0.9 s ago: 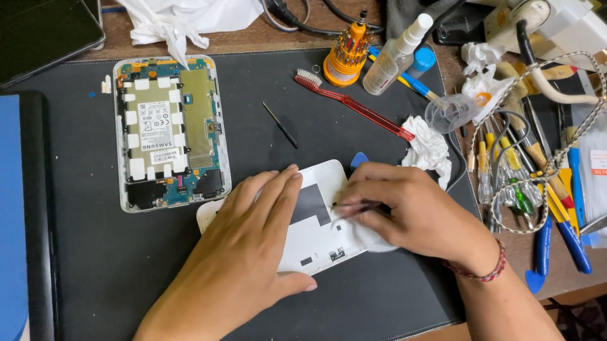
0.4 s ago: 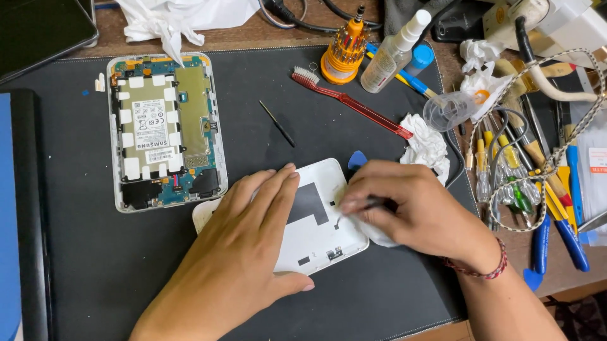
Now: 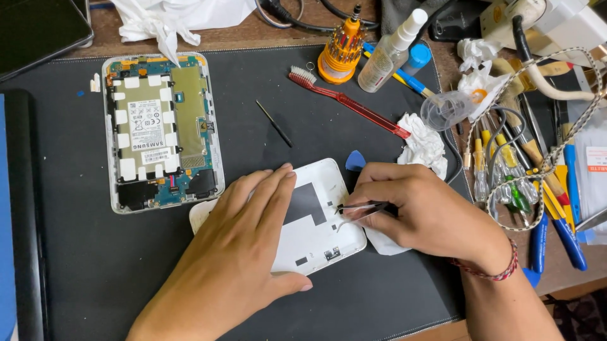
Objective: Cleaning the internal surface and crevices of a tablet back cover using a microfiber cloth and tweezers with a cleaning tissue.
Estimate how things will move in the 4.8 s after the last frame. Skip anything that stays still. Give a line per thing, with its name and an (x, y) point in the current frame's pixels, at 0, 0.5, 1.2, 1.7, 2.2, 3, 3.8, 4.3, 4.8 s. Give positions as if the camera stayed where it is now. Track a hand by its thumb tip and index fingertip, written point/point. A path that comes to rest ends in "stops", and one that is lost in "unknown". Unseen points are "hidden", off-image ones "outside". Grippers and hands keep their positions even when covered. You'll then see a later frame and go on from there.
black curved tweezers: (365, 208) (364, 209) (376, 181) (357, 179) (341, 173) (336, 165) (354, 162) (302, 183) (232, 228)
white cleaning tissue: (383, 240) (384, 238) (379, 214) (358, 198) (343, 193) (340, 182) (343, 191) (314, 210) (247, 261)
left hand: (306, 287)/(295, 178) (305, 289)/(294, 180) (306, 289)/(295, 178) (306, 288)/(294, 177) (307, 286)/(293, 179) (309, 287)/(294, 175) (295, 294)/(271, 161) (259, 306)/(182, 216) (258, 308)/(178, 223)
right hand: (352, 216)/(345, 215) (350, 217)/(346, 215) (353, 188)/(350, 183) (339, 183)/(334, 176) (330, 175)/(324, 168) (339, 169)/(334, 160) (335, 166)/(328, 158) (306, 186)/(292, 183) (224, 235)/(216, 229)

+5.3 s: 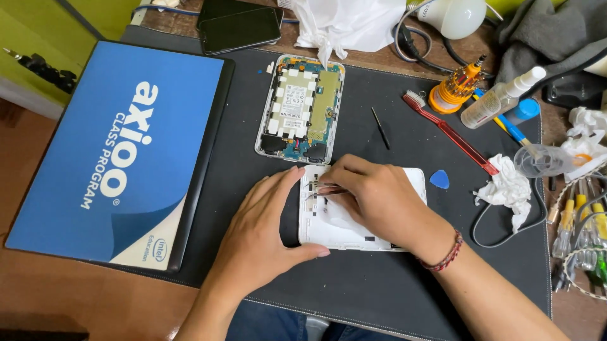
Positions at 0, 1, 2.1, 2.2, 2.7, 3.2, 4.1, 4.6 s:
white tablet back cover: (362, 208) (364, 210) (366, 210) (367, 210) (350, 196) (330, 245) (359, 245) (363, 216)
black curved tweezers: (330, 189) (331, 208) (428, 128) (396, 151) (409, 172) (423, 159) (454, 122) (448, 126)
white cleaning tissue: (341, 214) (347, 232) (451, 142) (458, 136) (458, 136) (458, 136) (432, 136) (431, 139)
left hand: (323, 252)/(300, 170) (324, 255)/(302, 173) (309, 204)/(297, 208) (309, 203)/(295, 208) (295, 212)/(294, 190) (338, 332)/(341, 298) (342, 270)/(360, 267) (341, 287)/(359, 208)
right hand: (331, 193)/(324, 186) (334, 212)/(324, 205) (421, 129)/(422, 122) (386, 157)/(388, 149) (423, 153)/(411, 166) (423, 153)/(418, 167) (448, 121)/(456, 137) (445, 139)/(456, 136)

